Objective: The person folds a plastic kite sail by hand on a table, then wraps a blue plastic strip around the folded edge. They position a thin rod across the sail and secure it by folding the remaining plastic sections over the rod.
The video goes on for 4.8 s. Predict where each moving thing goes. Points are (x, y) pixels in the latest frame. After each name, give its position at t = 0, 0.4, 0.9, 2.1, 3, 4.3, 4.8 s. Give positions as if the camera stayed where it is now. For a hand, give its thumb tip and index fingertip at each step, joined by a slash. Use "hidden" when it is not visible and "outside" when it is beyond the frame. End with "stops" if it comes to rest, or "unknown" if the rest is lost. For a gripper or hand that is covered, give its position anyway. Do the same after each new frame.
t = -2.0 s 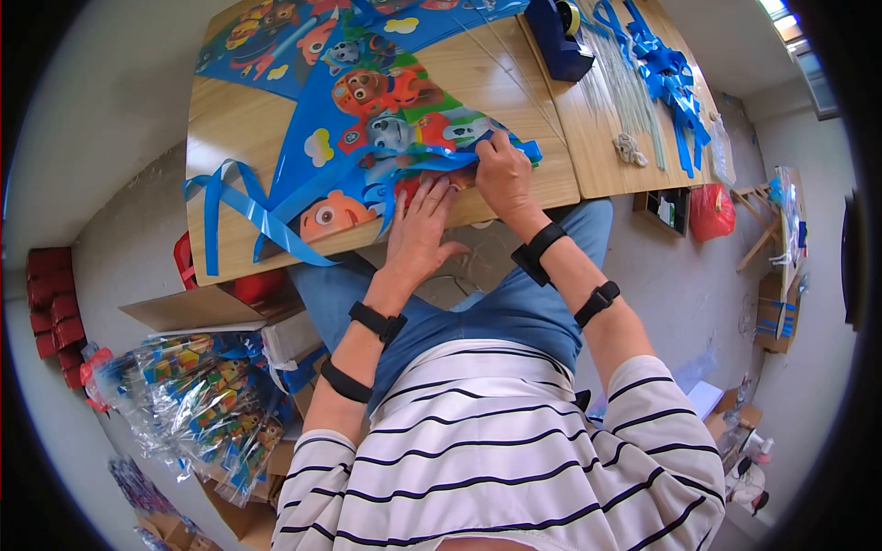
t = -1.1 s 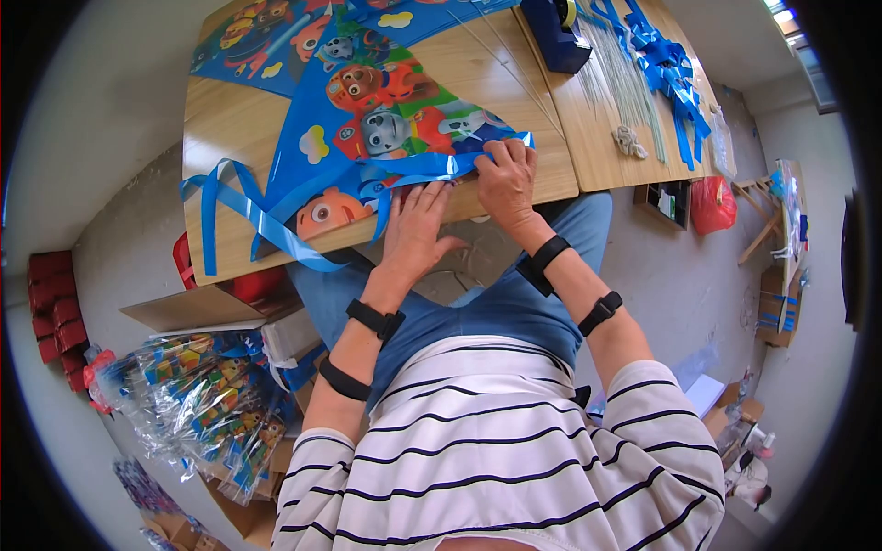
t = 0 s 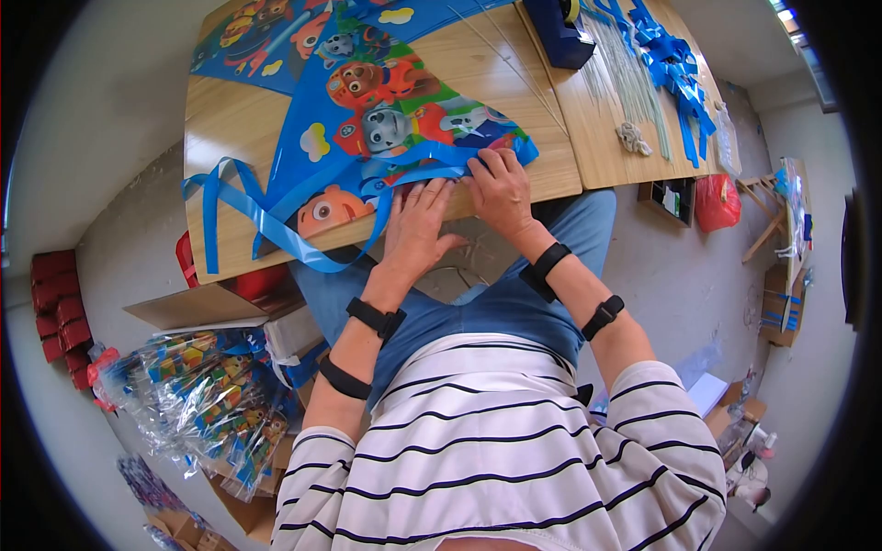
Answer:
long blue plastic strip: (405, 160) (404, 160) (406, 170) (409, 180) (404, 190) (396, 182) (388, 189)
left hand: (459, 242)/(452, 181) (459, 242)/(450, 181) (458, 242)/(450, 185) (409, 162)/(400, 149) (400, 205)/(386, 191) (384, 184)/(372, 191) (376, 200)/(360, 201)
right hand: (467, 180)/(473, 164) (466, 191)/(465, 166) (471, 178)/(467, 163) (452, 206)/(465, 166) stops

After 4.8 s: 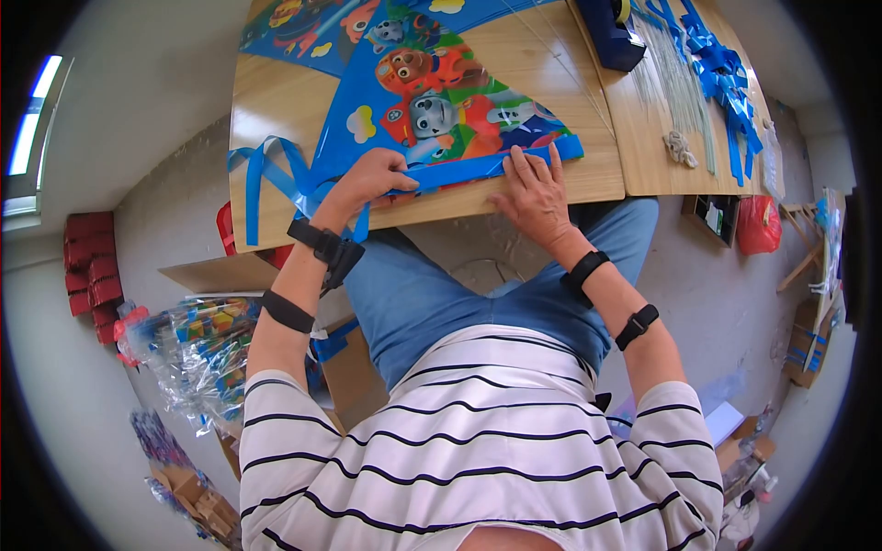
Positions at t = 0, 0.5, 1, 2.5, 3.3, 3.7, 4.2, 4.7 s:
long blue plastic strip: (430, 176) (433, 181) (434, 180) (453, 175) stops
left hand: (417, 186)/(401, 186) (417, 191)/(396, 186) (418, 192)/(397, 188) (427, 192)/(435, 185) (443, 198)/(447, 172) (456, 212)/(452, 173) stops
right hand: (494, 198)/(509, 159) (494, 197)/(508, 157) (494, 197)/(488, 164) (558, 143)/(556, 134) (566, 135)/(565, 137) (558, 141)/(566, 115) (536, 187)/(566, 137) (498, 197)/(513, 134)

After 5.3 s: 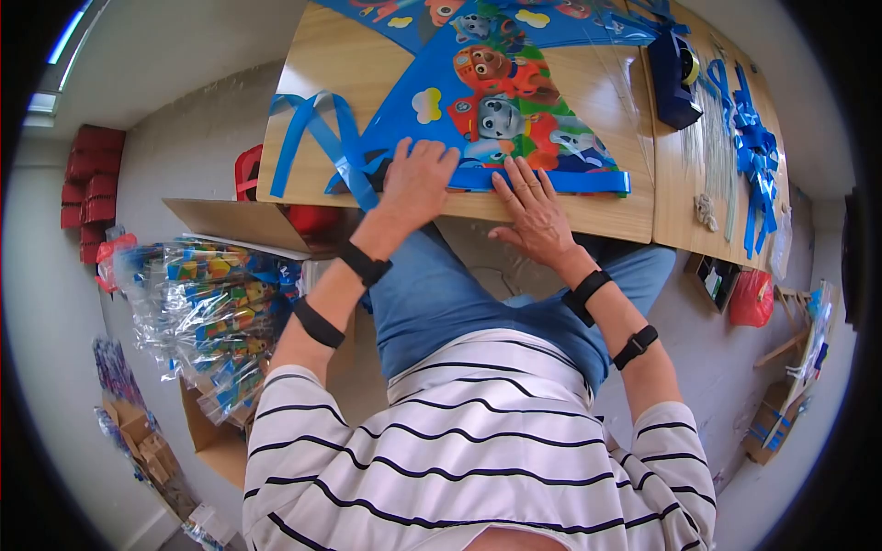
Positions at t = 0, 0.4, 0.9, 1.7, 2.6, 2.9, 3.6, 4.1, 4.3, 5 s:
long blue plastic strip: (466, 178) (436, 170) (423, 159) (419, 165) (426, 167) stops
left hand: (441, 188)/(453, 159) (396, 172)/(410, 155) (311, 131)/(324, 120) (391, 165)/(387, 147) (402, 172)/(406, 169) (402, 180)/(413, 167) (417, 197)/(419, 166) (426, 208)/(420, 167) stops

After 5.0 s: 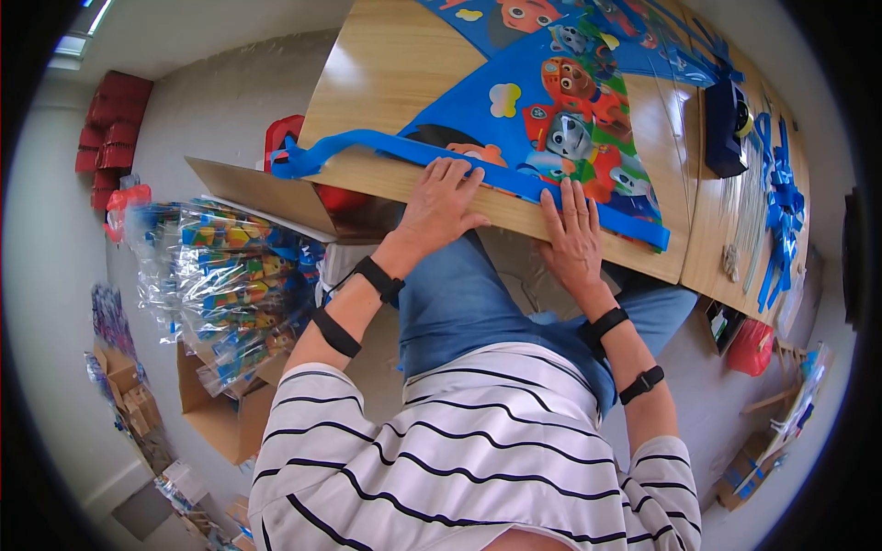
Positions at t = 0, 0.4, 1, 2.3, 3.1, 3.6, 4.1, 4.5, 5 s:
long blue plastic strip: (488, 174) (488, 174) (488, 174) (397, 143) (461, 91) (573, 192) (560, 187) (533, 186) (537, 187)

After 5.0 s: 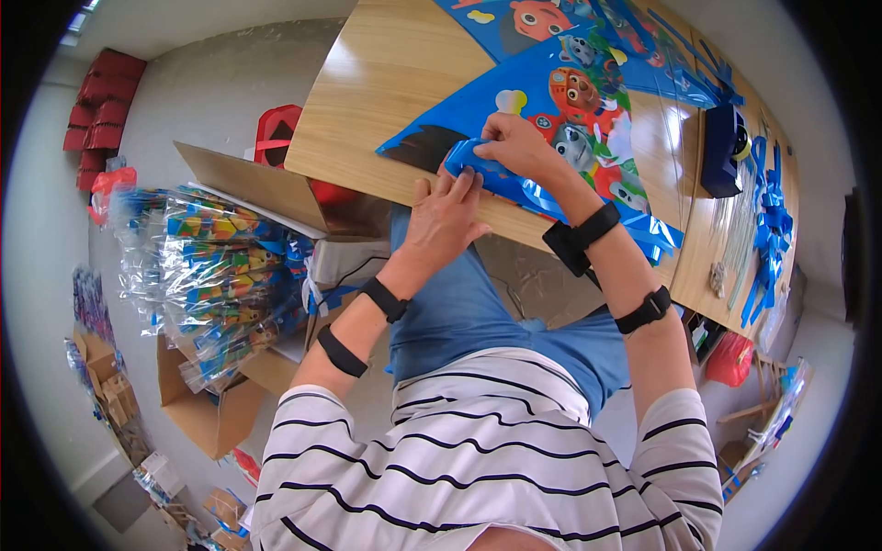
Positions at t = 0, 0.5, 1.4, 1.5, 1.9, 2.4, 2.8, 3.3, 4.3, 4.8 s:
long blue plastic strip: (535, 196) (580, 204) (563, 198) (570, 200) (570, 202) (588, 207) (594, 208) (575, 205) stops
left hand: (482, 228)/(477, 176) (482, 230)/(478, 181) (483, 228)/(477, 182) (483, 228)/(478, 184) (482, 230)/(477, 180) (483, 228)/(474, 183) (482, 230)/(476, 178) (479, 229)/(478, 185) (472, 234)/(474, 191) (453, 190)/(453, 172)
right hand: (476, 152)/(486, 146) (505, 176)/(495, 163) (631, 221)/(628, 206) (660, 237)/(658, 225) (662, 191)/(666, 173) (468, 157)/(484, 156) (472, 159)/(486, 153) (486, 171)/(491, 161) (491, 184)/(492, 170) (494, 186)/(492, 170)

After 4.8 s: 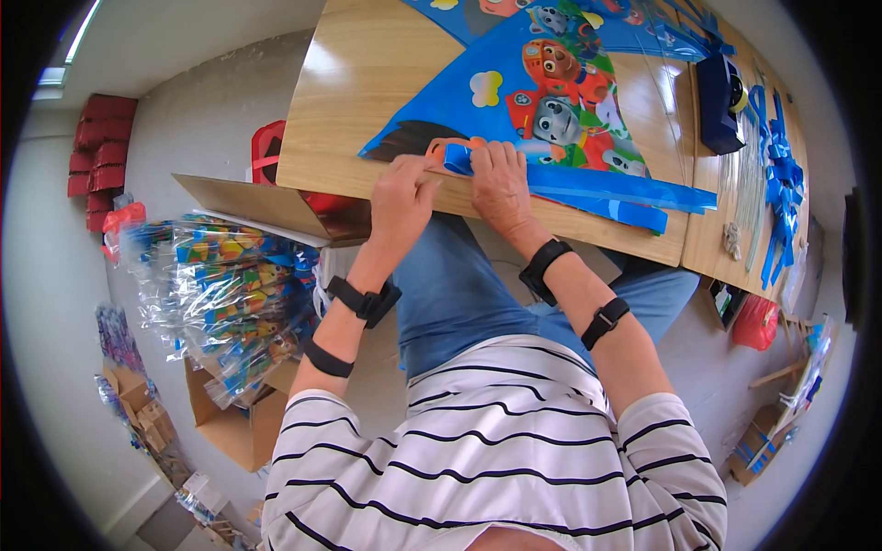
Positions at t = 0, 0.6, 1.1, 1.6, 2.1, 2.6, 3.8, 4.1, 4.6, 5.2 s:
long blue plastic strip: (572, 185) (574, 184) (574, 184) (576, 184) (582, 186) (580, 185) (586, 188) (586, 189) (589, 191) (590, 197)
left hand: (436, 182)/(434, 164) (446, 156)/(437, 149) (447, 157)/(438, 149) (454, 156)/(460, 149) (463, 169)/(464, 166) (450, 169)/(461, 162) (463, 173)/(461, 164) (476, 170)/(465, 162) (482, 169)/(470, 158) (463, 165)/(457, 157)
right hand: (479, 172)/(475, 156) (481, 170)/(475, 156) (481, 173)/(475, 158) (484, 175)/(474, 155) (485, 177)/(474, 155) (479, 168)/(475, 150) (498, 173)/(509, 162) (508, 171)/(507, 165) (512, 172)/(508, 157) (513, 187)/(491, 169)

